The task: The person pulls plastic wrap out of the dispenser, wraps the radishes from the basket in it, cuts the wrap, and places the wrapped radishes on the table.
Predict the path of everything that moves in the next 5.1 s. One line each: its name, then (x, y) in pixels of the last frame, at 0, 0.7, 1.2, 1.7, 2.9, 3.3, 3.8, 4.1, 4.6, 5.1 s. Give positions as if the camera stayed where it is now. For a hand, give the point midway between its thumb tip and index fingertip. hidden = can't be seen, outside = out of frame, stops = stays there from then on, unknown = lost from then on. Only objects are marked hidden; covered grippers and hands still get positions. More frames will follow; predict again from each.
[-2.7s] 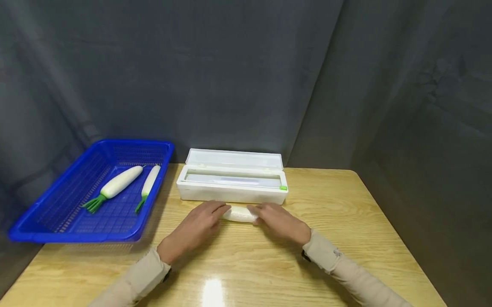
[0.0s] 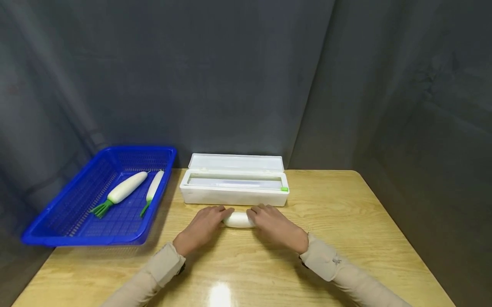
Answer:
plastic-wrapped white radish: (241, 220) (241, 219) (253, 216) (273, 206) (317, 187) (322, 189) (326, 194) stops
left hand: (229, 220) (224, 201) (215, 193) (215, 193) (219, 194) stops
right hand: (259, 221) (252, 224) (268, 221) (285, 213) (326, 199) (331, 202) (337, 206) (335, 207) (332, 208) (329, 202)

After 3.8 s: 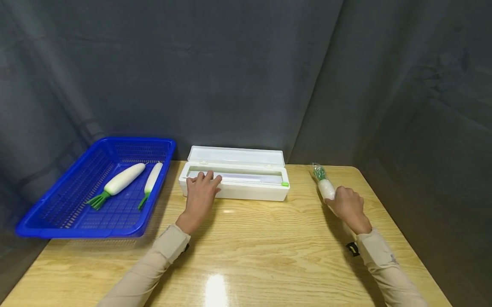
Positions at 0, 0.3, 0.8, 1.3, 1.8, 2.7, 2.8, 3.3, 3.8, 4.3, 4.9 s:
left hand: (220, 187) (220, 187) (220, 186) (220, 187) (220, 187) (221, 188) (221, 187) (219, 184) (213, 180) (210, 180) (210, 176)
right hand: (337, 202) (335, 204) (332, 205) (329, 198) (314, 188) (283, 186) (281, 187) (272, 185) stops

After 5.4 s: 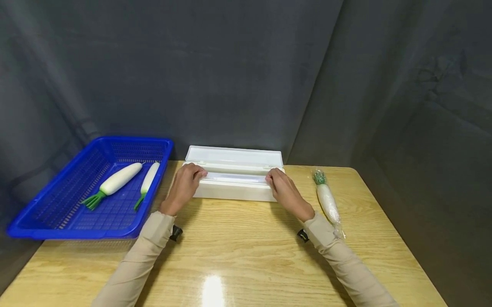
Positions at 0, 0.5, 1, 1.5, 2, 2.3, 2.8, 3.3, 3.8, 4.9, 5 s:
left hand: (207, 174) (208, 178) (206, 175) (204, 173) (203, 174) (203, 174) (202, 173) (204, 181) (206, 191) (195, 183) (196, 182)
right hand: (270, 181) (270, 181) (270, 180) (272, 181) (273, 181) (274, 180) (275, 182) (276, 181) (274, 180) (268, 194) (267, 196)

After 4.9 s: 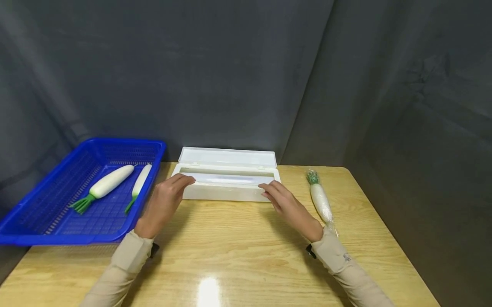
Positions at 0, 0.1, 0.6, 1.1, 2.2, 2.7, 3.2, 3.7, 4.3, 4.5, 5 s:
left hand: (189, 184) (190, 183) (190, 183) (187, 180) (183, 185) (183, 184) (182, 183) (183, 183) (182, 184) stops
right hand: (264, 194) (263, 196) (267, 197) (270, 187) (272, 193) (273, 195) (273, 193) (274, 191) (276, 190) (277, 193) (279, 194)

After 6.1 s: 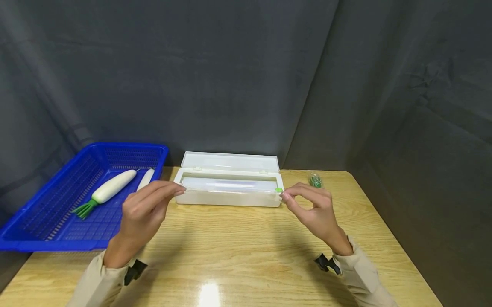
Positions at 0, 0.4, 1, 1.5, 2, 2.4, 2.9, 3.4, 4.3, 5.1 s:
clear plastic wrap sheet: (232, 189) (233, 189) (234, 194) (231, 215) (231, 225) (230, 228) (228, 230) stops
left hand: (178, 190) (178, 190) (183, 199) (194, 237) (195, 263) (196, 268) (195, 269) (192, 274) (193, 272) (199, 254)
right hand: (287, 198) (288, 197) (288, 200) (280, 228) (273, 254) (271, 260) (267, 266) (265, 270) (264, 260) (260, 225)

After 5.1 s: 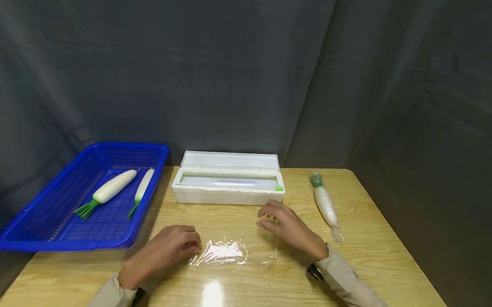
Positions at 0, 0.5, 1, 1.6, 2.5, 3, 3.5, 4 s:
left hand: (200, 253) (201, 231) (196, 216) (175, 201) (151, 190) (136, 185) (138, 177) (138, 164)
right hand: (261, 224) (263, 214) (272, 196) (280, 187) stops

